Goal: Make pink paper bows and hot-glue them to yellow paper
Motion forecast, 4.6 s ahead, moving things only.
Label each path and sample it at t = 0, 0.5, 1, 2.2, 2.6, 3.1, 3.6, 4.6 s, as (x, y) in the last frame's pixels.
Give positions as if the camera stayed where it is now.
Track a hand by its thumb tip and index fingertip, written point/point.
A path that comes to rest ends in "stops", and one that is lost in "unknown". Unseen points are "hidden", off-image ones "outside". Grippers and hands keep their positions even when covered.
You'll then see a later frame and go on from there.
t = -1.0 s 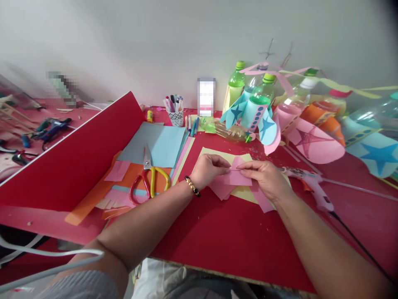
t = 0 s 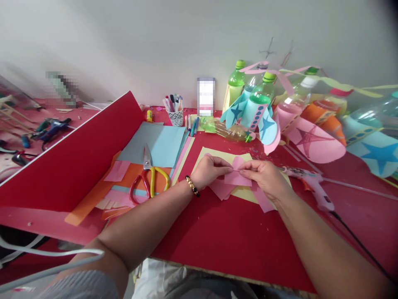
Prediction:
left hand: (234, 171)/(232, 170) (232, 171)/(230, 169) (233, 174)/(232, 169) (230, 174)/(232, 175) (230, 177)/(230, 177) (233, 177)/(232, 180) (231, 177)/(230, 179) (231, 181)/(231, 181)
right hand: (238, 171)/(238, 171) (239, 170)/(236, 171) (238, 171)/(236, 172) (239, 174)/(233, 172) (238, 175)/(234, 176) (238, 177)/(235, 178) (237, 176)/(234, 181) (235, 178)/(235, 185)

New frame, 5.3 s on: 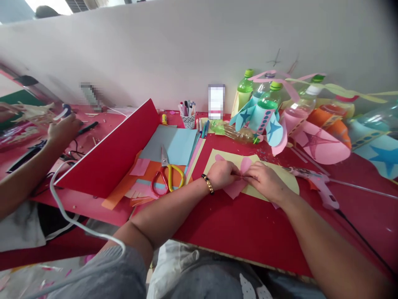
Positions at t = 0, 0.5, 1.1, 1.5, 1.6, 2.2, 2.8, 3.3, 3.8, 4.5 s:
small pink paper piece: (241, 176) (242, 177) (249, 175) (246, 171) (246, 171) (247, 170) (243, 171) (250, 182) (256, 191) (245, 224)
pink hot glue gun: (318, 182) (318, 182) (318, 182) (319, 184) (317, 182) (310, 193) (290, 204) (309, 217) (316, 216) (323, 267)
left hand: (240, 177)/(240, 177) (240, 180)/(240, 178) (246, 180)/(242, 180) (247, 175)/(241, 175) (247, 176)/(241, 175) (250, 174)/(241, 175) (247, 171)/(242, 172) (255, 182)/(248, 181) (261, 194)/(254, 192) (247, 226)/(245, 217)
right hand: (243, 176)/(242, 181) (243, 178)/(243, 181) (257, 172)/(253, 170) (325, 194)/(332, 191) (320, 194)/(328, 190) (309, 208)/(307, 204) (291, 218)/(285, 210) (300, 230)/(294, 216) (308, 235)/(306, 217) (322, 288)/(315, 264)

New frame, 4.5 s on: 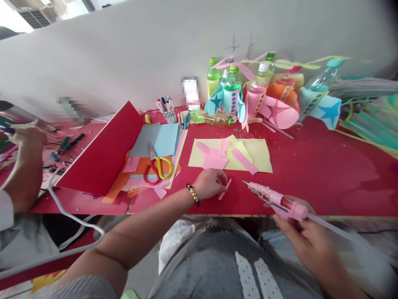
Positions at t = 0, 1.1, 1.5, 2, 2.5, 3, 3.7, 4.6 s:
pink hot glue gun: (282, 203) (242, 173) (241, 172) (243, 176) (241, 172) (243, 169) (253, 183) (246, 181)
left hand: (227, 190)/(225, 185) (222, 191)/(218, 186) (221, 191)/(219, 188) (221, 190)/(223, 189) (217, 195)/(218, 197) (220, 197)/(220, 195) (223, 196)/(222, 192) (222, 196)/(222, 192)
right hand: (278, 216)/(276, 203) (233, 184)/(231, 178) (232, 182)/(230, 177) (234, 187)/(231, 180) (234, 185)/(231, 179) (236, 183)/(232, 178) (248, 193)/(249, 198) (241, 190)/(243, 195)

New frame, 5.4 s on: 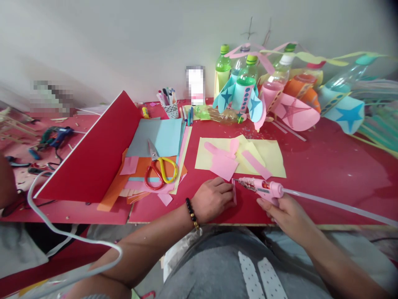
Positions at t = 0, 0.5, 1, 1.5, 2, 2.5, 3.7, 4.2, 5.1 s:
pink hot glue gun: (264, 189) (266, 193) (268, 200) (271, 206) (273, 214) (275, 214) (305, 204) (308, 205) (310, 205)
right hand: (258, 199)/(255, 199) (259, 204)/(257, 204) (262, 210)/(257, 210) (265, 217)/(255, 206) (269, 226)/(259, 217) (268, 224)/(257, 208) (294, 213)/(291, 224) (296, 213)/(292, 224) (298, 214)/(293, 225)

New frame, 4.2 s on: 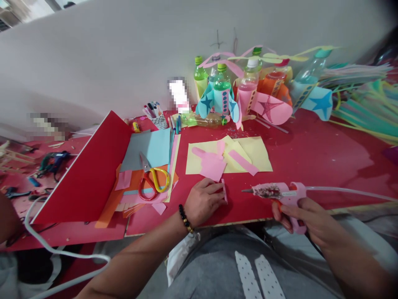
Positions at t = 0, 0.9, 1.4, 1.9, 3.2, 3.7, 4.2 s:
pink hot glue gun: (284, 195) (285, 195) (285, 196) (294, 183) hidden (271, 134) (273, 137)
right hand: (279, 205)/(278, 216) (281, 206)/(280, 217) (281, 206)/(281, 219) (285, 194)/(288, 206) unknown

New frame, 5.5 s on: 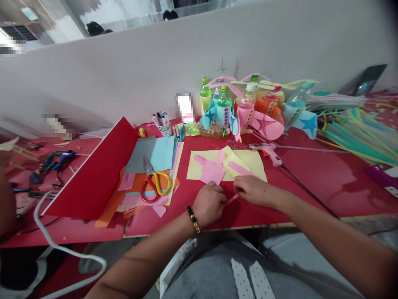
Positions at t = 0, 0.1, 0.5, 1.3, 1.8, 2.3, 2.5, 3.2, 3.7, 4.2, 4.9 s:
left hand: (221, 202)/(227, 207) (220, 200)/(225, 204) (220, 198)/(223, 201) (226, 203)/(225, 207) (228, 207)/(227, 207) (232, 209)/(229, 209) (232, 210)/(229, 211) (231, 212)/(231, 207) (225, 212)/(227, 205) (223, 205)/(226, 206) (225, 206)/(226, 211)
right hand: (240, 191)/(238, 195) (241, 192)/(239, 196) (244, 195)/(241, 197) (244, 198)/(242, 202) (245, 198)/(243, 202) (244, 197)/(243, 202) (243, 198)/(239, 198) (243, 215)/(233, 201) (241, 215)/(233, 200) (241, 215)/(232, 201) (244, 219)/(235, 206)

